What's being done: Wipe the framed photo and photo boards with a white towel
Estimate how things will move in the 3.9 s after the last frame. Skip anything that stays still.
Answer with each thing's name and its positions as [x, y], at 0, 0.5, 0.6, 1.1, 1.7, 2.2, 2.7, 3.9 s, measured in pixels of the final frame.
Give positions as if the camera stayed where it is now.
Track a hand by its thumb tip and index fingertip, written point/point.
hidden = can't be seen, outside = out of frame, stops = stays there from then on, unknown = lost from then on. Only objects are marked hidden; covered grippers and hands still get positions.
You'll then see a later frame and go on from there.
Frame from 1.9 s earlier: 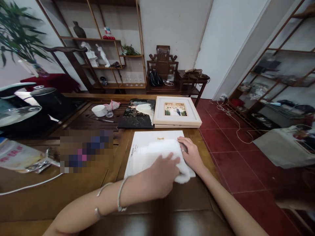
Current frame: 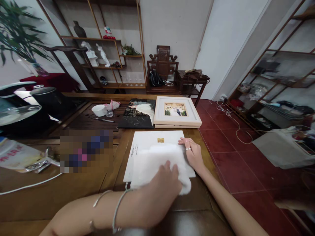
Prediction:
white folded towel: [160, 168] [159, 145] [159, 150] [155, 139] [156, 160] [151, 171] [141, 143] [144, 149]
left hand: [172, 191]/[177, 180] [170, 154]/[171, 152] [168, 167]/[171, 163] [165, 153]/[168, 152] [167, 177]/[171, 175] [164, 189]/[169, 181] [147, 153]/[157, 151] [142, 169]/[163, 160]

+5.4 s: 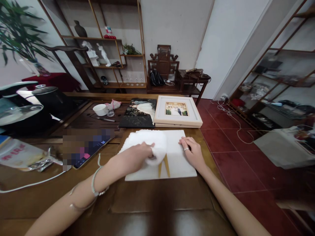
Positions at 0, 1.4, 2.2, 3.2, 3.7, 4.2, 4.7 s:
white folded towel: [143, 147] [150, 146] [155, 140] [161, 146] [166, 168] [169, 159] [160, 156]
left hand: [140, 156]/[150, 160] [147, 159]/[160, 158] [157, 153]/[168, 148] [172, 164]/[175, 159] [184, 190]/[182, 185] [183, 177]/[184, 173] [173, 179]/[171, 175]
right hand: [183, 141]/[179, 145] [183, 141]/[179, 145] [183, 141]/[179, 145] [187, 139]/[183, 141] [190, 138]/[184, 140] [191, 137]/[187, 134] [182, 142]/[178, 141]

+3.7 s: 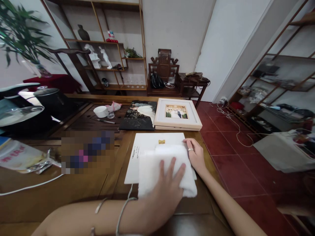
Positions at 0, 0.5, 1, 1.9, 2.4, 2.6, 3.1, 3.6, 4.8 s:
white folded towel: [165, 171] [168, 162] [159, 159] [151, 176] [137, 151] [133, 175] [143, 138] [154, 140] [157, 142]
left hand: [183, 194]/[182, 188] [182, 180]/[183, 176] [172, 182]/[171, 178] [161, 199]/[166, 195] [139, 162]/[147, 163] [134, 193]/[145, 190] [141, 147]/[152, 147] [154, 150]/[164, 152] [161, 156]/[167, 155]
right hand: [189, 141]/[184, 143] [191, 140]/[186, 136] [182, 145]/[178, 144] stops

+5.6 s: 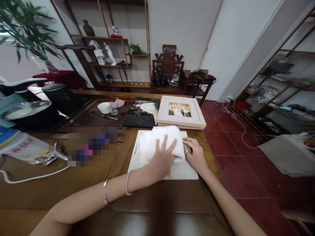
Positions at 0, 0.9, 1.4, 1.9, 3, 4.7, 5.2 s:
white folded towel: [163, 144] [170, 140] [158, 157] [159, 167] [158, 147] [142, 157] [144, 142]
left hand: [169, 162]/[175, 158] [180, 154]/[184, 152] [167, 181]/[174, 174] [173, 194]/[174, 183] [168, 164]/[175, 160] [136, 169]/[153, 174] [142, 154]/[152, 159]
right hand: [186, 145]/[180, 144] [196, 139]/[192, 135] [186, 145]/[182, 141] [186, 145]/[183, 139] [184, 145]/[181, 138] [182, 147]/[179, 137] [182, 147]/[179, 137]

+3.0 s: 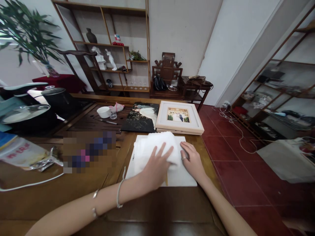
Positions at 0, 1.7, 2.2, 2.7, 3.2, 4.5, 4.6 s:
white folded towel: [156, 152] [140, 163] [142, 147] [147, 146] [152, 144] [158, 166] [156, 159]
left hand: [166, 170]/[173, 166] [134, 175]/[151, 180] [140, 160]/[150, 165] unknown

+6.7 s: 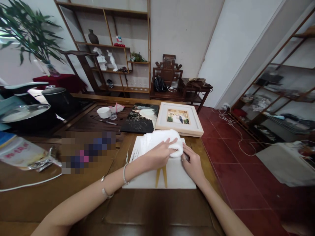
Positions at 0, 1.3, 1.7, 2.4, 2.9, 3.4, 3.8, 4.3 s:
white folded towel: [162, 144] [161, 178] [158, 145] [152, 145] [145, 144] [138, 143] [135, 184] [149, 148]
left hand: [167, 154]/[176, 155] [171, 206]/[179, 198] [164, 157]/[172, 154] [158, 155]/[167, 154] unknown

